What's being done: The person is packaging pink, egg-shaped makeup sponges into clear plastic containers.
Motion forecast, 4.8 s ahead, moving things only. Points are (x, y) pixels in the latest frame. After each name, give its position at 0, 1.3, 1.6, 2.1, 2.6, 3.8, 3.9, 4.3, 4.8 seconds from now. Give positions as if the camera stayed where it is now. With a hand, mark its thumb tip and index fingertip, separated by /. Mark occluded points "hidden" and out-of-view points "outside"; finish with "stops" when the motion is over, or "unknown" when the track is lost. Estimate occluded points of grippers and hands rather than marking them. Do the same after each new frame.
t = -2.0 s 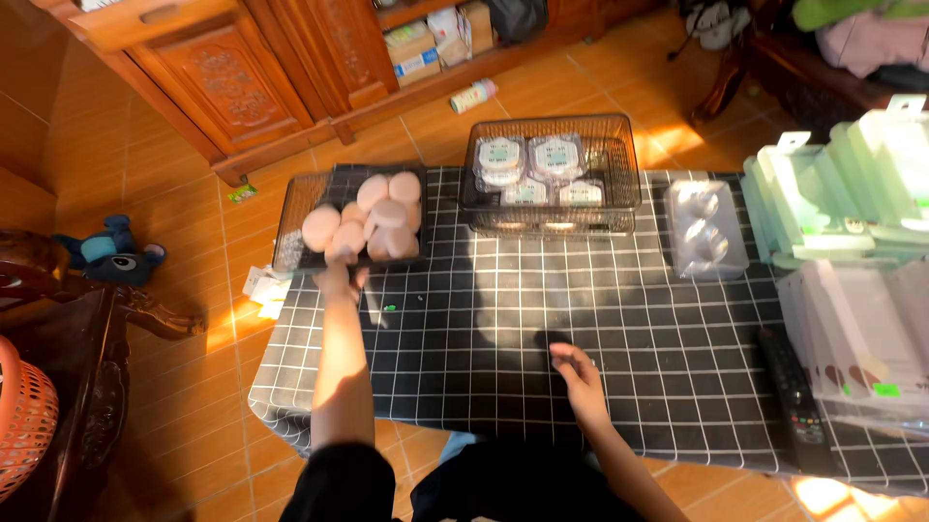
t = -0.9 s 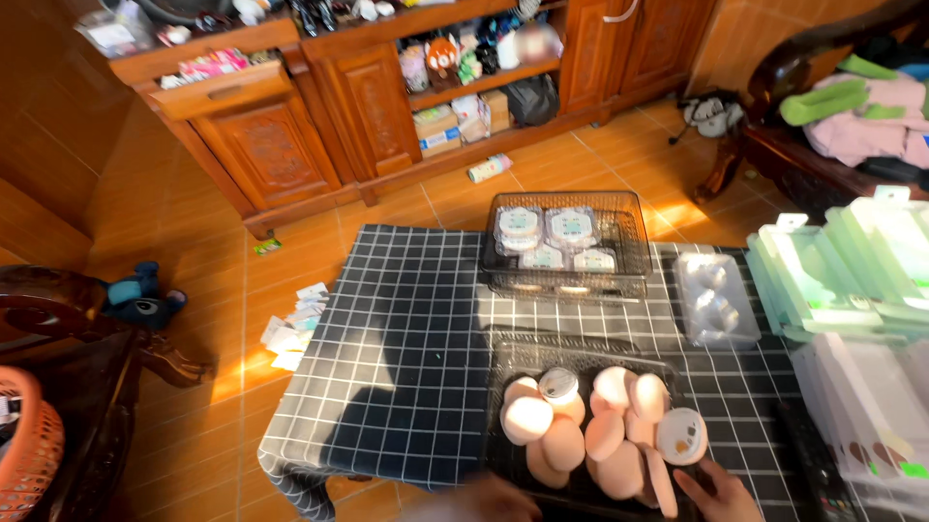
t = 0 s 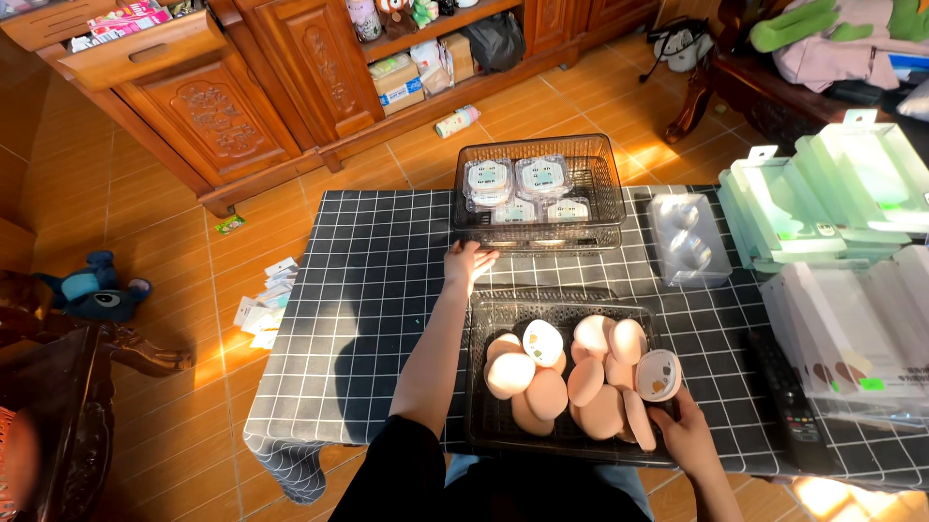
black mesh basket of packaged puffs: (537, 191) (436, 228) stops
stack of clear plastic trays: (688, 239) (688, 239) (680, 233) (589, 318) (583, 372) (579, 377) (579, 376) (586, 368) (568, 382)
pink sponge with white label: (658, 376) (638, 373) stops
left hand: (478, 245)/(470, 243) (441, 352)/(434, 337) (438, 369)/(431, 347) (547, 338)/(518, 294) (562, 387)/(519, 310) (552, 388)/(565, 331) (551, 400)/(563, 342) (534, 380)/(534, 338) (524, 371)/(529, 373)
right hand: (645, 404)/(644, 377) (662, 284)/(707, 259) (646, 274)/(714, 237) (575, 393)/(667, 313) (623, 380)/(594, 356) (600, 386)/(589, 370) (601, 384)/(590, 370) (606, 377)/(596, 363) (599, 358)/(569, 358)

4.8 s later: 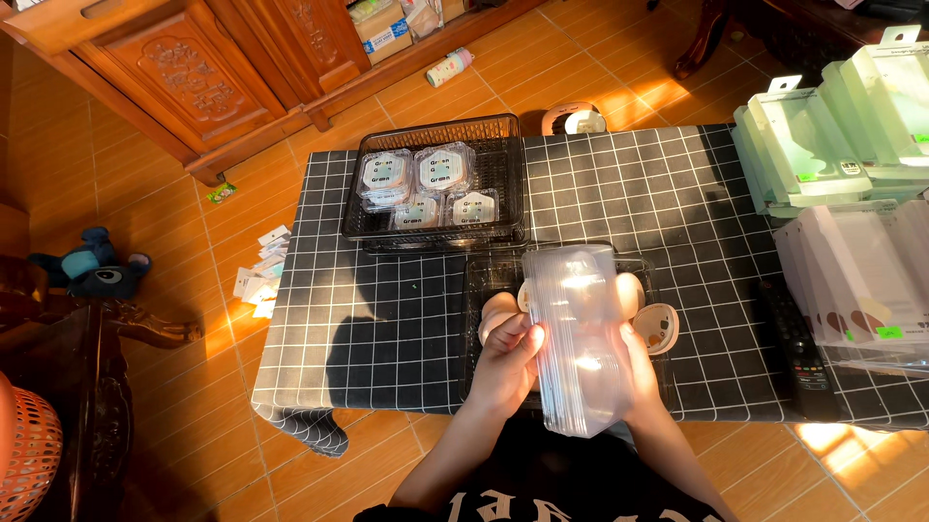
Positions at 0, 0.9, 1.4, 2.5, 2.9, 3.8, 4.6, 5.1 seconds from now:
stack of clear plastic trays: (579, 338) (576, 318) (578, 336) (573, 313) (583, 316) (728, 155) (671, 242) (670, 241)
left hand: (533, 328)/(539, 329) (578, 347)/(558, 306) (529, 324)/(539, 295) (547, 355)/(552, 324) (541, 365)/(536, 318) (496, 334)/(497, 305) (463, 326)/(461, 297) (470, 301)/(464, 284)
right hand: (612, 311)/(579, 313) (559, 375)/(571, 362) (611, 343)/(616, 300) (594, 367)/(583, 315) (611, 373)/(594, 310) (754, 183)/(746, 181) (694, 253)/(687, 267) (578, 285)/(570, 346)

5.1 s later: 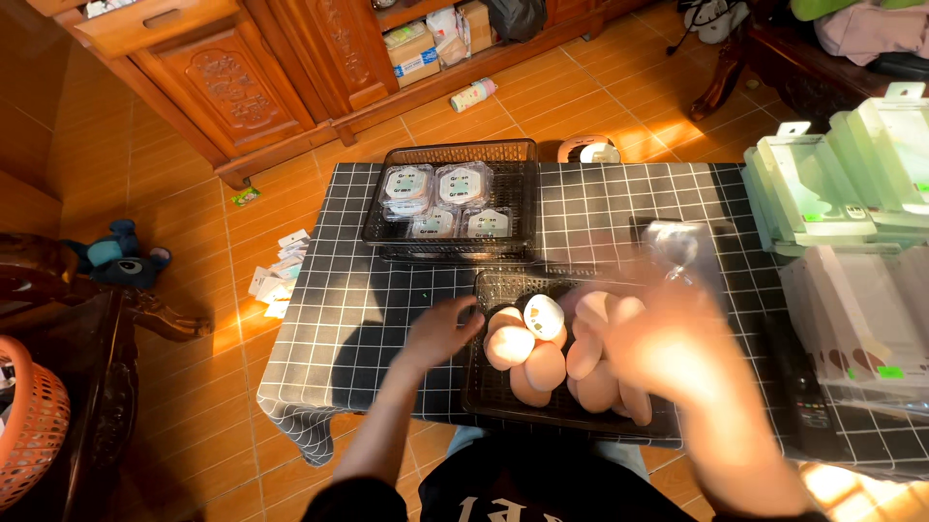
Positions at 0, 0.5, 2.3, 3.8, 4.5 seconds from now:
plain pink sponge: (509, 347) (509, 347) (509, 347) (555, 311) (529, 345)
left hand: (482, 315)/(476, 298) (487, 307)/(489, 286) outside (562, 342)/(557, 282) (530, 366)/(532, 318)
right hand: (590, 302)/(579, 360) outside (617, 402)/(613, 408) (578, 330)/(585, 299) (638, 277)/(703, 245)

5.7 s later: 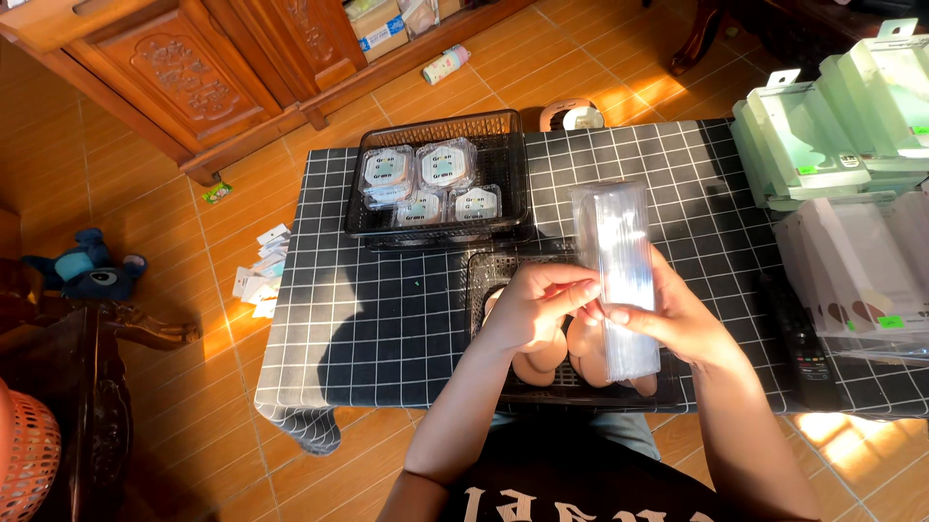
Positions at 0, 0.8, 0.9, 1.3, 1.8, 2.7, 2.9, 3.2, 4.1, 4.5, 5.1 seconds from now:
stack of clear plastic trays: (620, 280) (620, 270) (617, 275) (609, 295) (603, 309) (661, 300) (768, 157) (693, 178) (707, 224) stops
single clear plastic tray: hidden hidden hidden hidden hidden (547, 312) (541, 287) (568, 270) (588, 296) (584, 274) (530, 221)
left hand: (591, 288)/(604, 281) (591, 295)/(599, 288) (589, 295)/(597, 290) (585, 304)/(591, 304) (581, 316)/(585, 315) (521, 309)/(520, 313) (503, 281)/(510, 284) (520, 265)/(524, 276) (565, 324)/(545, 277) (549, 301)/(538, 270) (498, 247)/(489, 225)
right hand: (605, 321)/(611, 246) (576, 312)/(602, 239) (576, 310)/(598, 243) (579, 326)/(597, 262) (571, 333)/(583, 294) (672, 307)/(659, 291) (728, 179)/(771, 121) (658, 186)/(708, 152) (581, 321)/(591, 284) (594, 303)/(617, 265) (561, 277)/(565, 253)

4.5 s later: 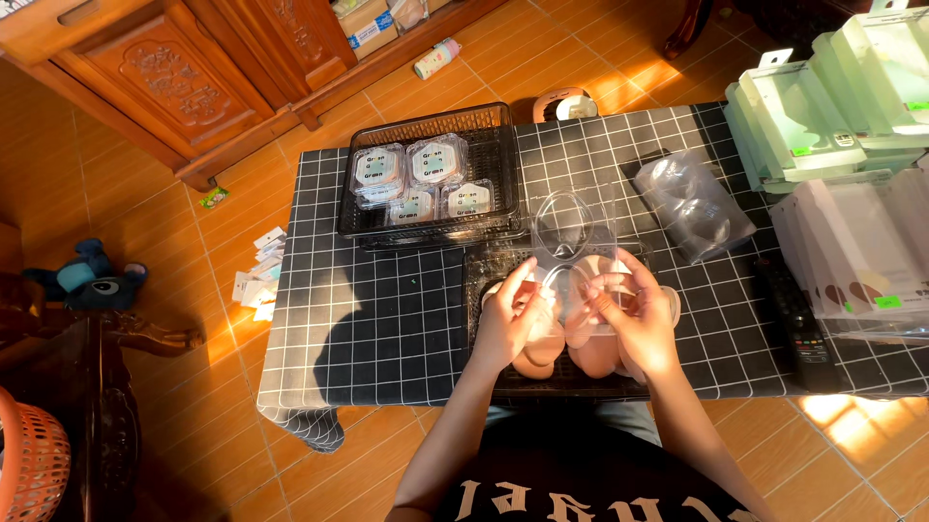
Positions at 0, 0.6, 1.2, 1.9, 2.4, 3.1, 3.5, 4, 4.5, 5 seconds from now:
single clear plastic tray: (575, 264) (520, 212) (553, 262) (563, 303) (569, 309) (583, 298) (581, 298) (579, 302) (585, 312) (591, 311)
pink sponge with white label: (662, 307) (662, 307) (662, 307) (659, 312) (672, 293) (603, 299) (595, 325) (607, 293) (665, 342) (692, 357)
left hand: (541, 291)/(530, 261) (489, 240)/(479, 218) (529, 277)/(515, 247) (511, 286)/(498, 267) (534, 302)/(543, 284) (575, 307)/(573, 290) (564, 303)/(567, 298) (595, 304)/(589, 296) (619, 369)/(596, 295) (621, 374)/(603, 314)
right hand: (586, 292)/(608, 253) (553, 267)/(557, 244) (586, 285)/(590, 277) (646, 309)/(673, 284) (679, 281)/(676, 263) (612, 289)/(613, 272) (584, 289)/(579, 272) (609, 304)/(607, 269) (711, 322)/(663, 292) (743, 335)/(665, 321)

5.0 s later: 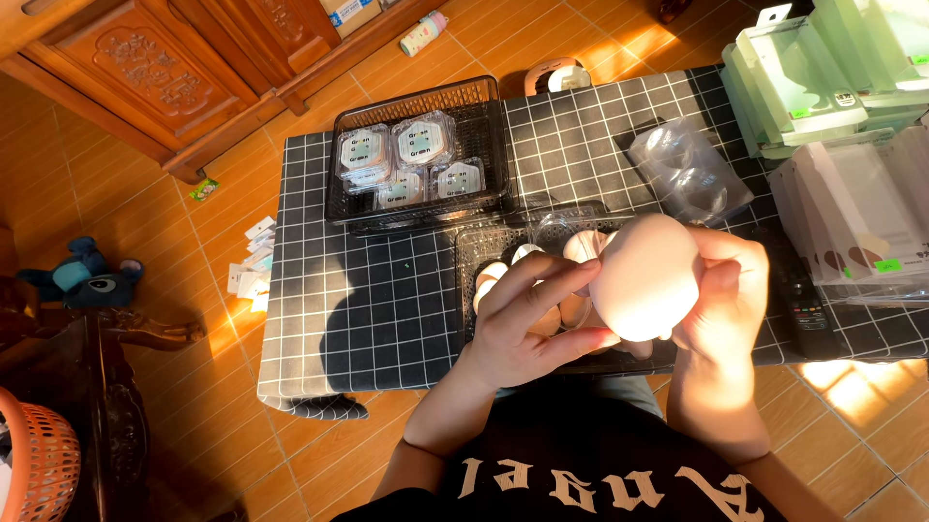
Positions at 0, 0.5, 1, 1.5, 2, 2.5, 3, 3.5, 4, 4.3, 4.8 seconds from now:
pink sponge with white label: (646, 277) (648, 276) (631, 225) (608, 233) (584, 249) (577, 262) (579, 263) (582, 242) (539, 236) (539, 235) (557, 231)
left hand: (603, 328)/(583, 268) (600, 322)/(584, 251) (608, 284)/(601, 252) (558, 243)/(568, 232) (571, 245)/(566, 273) (572, 250)/(559, 295) (565, 250)/(546, 294) (561, 228)/(553, 260) (519, 230)/(518, 234) (516, 237)/(526, 242) (535, 227)/(526, 246)
right hand: (720, 277)/(648, 274) (742, 277)/(605, 236) (620, 251)/(633, 186) (631, 223)/(634, 208) (604, 235)/(598, 284) (576, 238)/(577, 283) (589, 244)/(588, 286) (588, 232)/(585, 275) (566, 233)/(590, 231) (571, 226)/(586, 211) (591, 214)/(577, 217)

